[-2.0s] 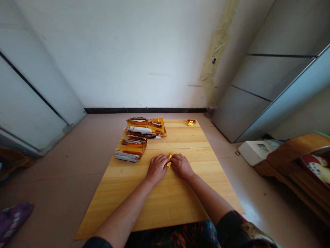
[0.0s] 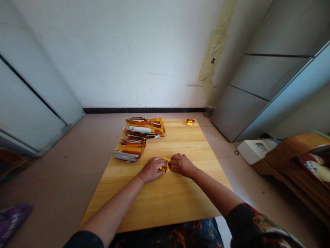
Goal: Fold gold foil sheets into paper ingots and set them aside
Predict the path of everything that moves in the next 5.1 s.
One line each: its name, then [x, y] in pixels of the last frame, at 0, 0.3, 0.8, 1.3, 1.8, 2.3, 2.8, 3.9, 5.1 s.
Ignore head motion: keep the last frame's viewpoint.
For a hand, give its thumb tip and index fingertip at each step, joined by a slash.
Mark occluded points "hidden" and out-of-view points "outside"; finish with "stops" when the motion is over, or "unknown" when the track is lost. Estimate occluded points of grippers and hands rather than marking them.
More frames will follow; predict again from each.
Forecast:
left hand: [164, 172]/[166, 169] [163, 169]/[167, 169] [159, 170]/[163, 171] [161, 174]/[163, 171] [159, 169]/[165, 168] [160, 167]/[164, 167] [157, 168]/[162, 169] [157, 164]/[160, 162] [158, 164]/[159, 162]
right hand: [171, 169]/[170, 166] [170, 167]/[171, 166] [170, 169]/[171, 168] [169, 170]/[170, 170] [169, 169]/[169, 169] [169, 166]/[169, 167] [168, 167]/[169, 168] [169, 160]/[169, 160] [169, 161]/[170, 162]

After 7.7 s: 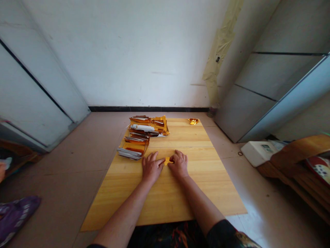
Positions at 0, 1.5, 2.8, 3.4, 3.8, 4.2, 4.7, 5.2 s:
left hand: [162, 164]/[165, 159] [160, 164]/[165, 159] [157, 164]/[165, 159] [158, 163]/[166, 159] [164, 159]/[171, 154] stops
right hand: [171, 163]/[170, 161] [172, 162]/[172, 160] [164, 163]/[168, 158] [178, 159]/[174, 158] [171, 158]/[172, 155] [170, 156]/[172, 155] [174, 157]/[173, 155] [175, 159]/[173, 155]

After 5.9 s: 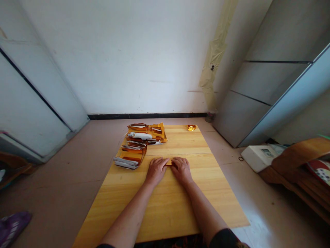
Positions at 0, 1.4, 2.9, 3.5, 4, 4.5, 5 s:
left hand: [165, 166]/[169, 159] [164, 163]/[163, 159] [166, 162]/[166, 167] [167, 163]/[168, 167] [168, 162]/[167, 166] [165, 161]/[166, 164] [164, 161]/[165, 163]
right hand: [173, 166]/[171, 161] [173, 160]/[173, 163] stops

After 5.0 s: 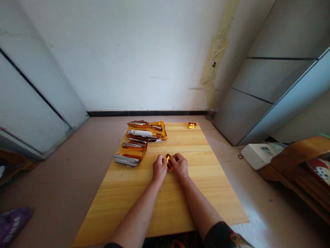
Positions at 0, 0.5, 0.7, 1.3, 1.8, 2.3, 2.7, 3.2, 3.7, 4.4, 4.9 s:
gold foil paper ingot: [169, 162] [168, 161] [170, 158] [171, 159] [168, 156] [166, 155] [168, 156] [170, 157] [181, 146] [193, 127] [192, 128]
left hand: [165, 158]/[166, 161] [165, 158]/[166, 161] [168, 162]/[168, 165] [168, 161]/[168, 166] [168, 160]/[168, 165] [168, 157]/[168, 160] [169, 159]/[169, 164] [169, 159]/[169, 164] [163, 164]/[162, 167] [160, 169]/[161, 172] [160, 170]/[161, 173]
right hand: [173, 158]/[172, 161] [174, 163]/[173, 167] [175, 161]/[174, 166] [176, 160]/[175, 165] [175, 160]/[175, 164] [173, 161]/[175, 162] [173, 159]/[174, 164] [175, 158]/[175, 163] [187, 149]/[188, 153] [199, 130]/[200, 131] [197, 130]/[197, 130]

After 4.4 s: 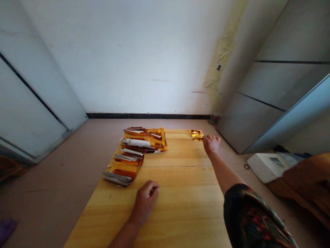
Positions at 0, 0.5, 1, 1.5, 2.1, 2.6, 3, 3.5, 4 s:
gold foil sheet with white backing: hidden hidden hidden hidden hidden [128, 158] [128, 160] [143, 163] [150, 162]
left hand: [158, 188]/[159, 191] [158, 189]/[159, 193] [157, 189]/[158, 193] [158, 188]/[159, 191] [155, 185]/[156, 187] [155, 186]/[156, 188] [155, 185]/[156, 188] [156, 183]/[157, 179] [155, 183]/[156, 177]
right hand: [204, 139]/[204, 140] [201, 138]/[201, 138] [201, 137]/[201, 137] [180, 148]/[178, 147] [137, 162]/[140, 160] [138, 159]/[139, 159] [141, 160]/[140, 162] [160, 162]/[160, 165] [161, 168]/[158, 168]

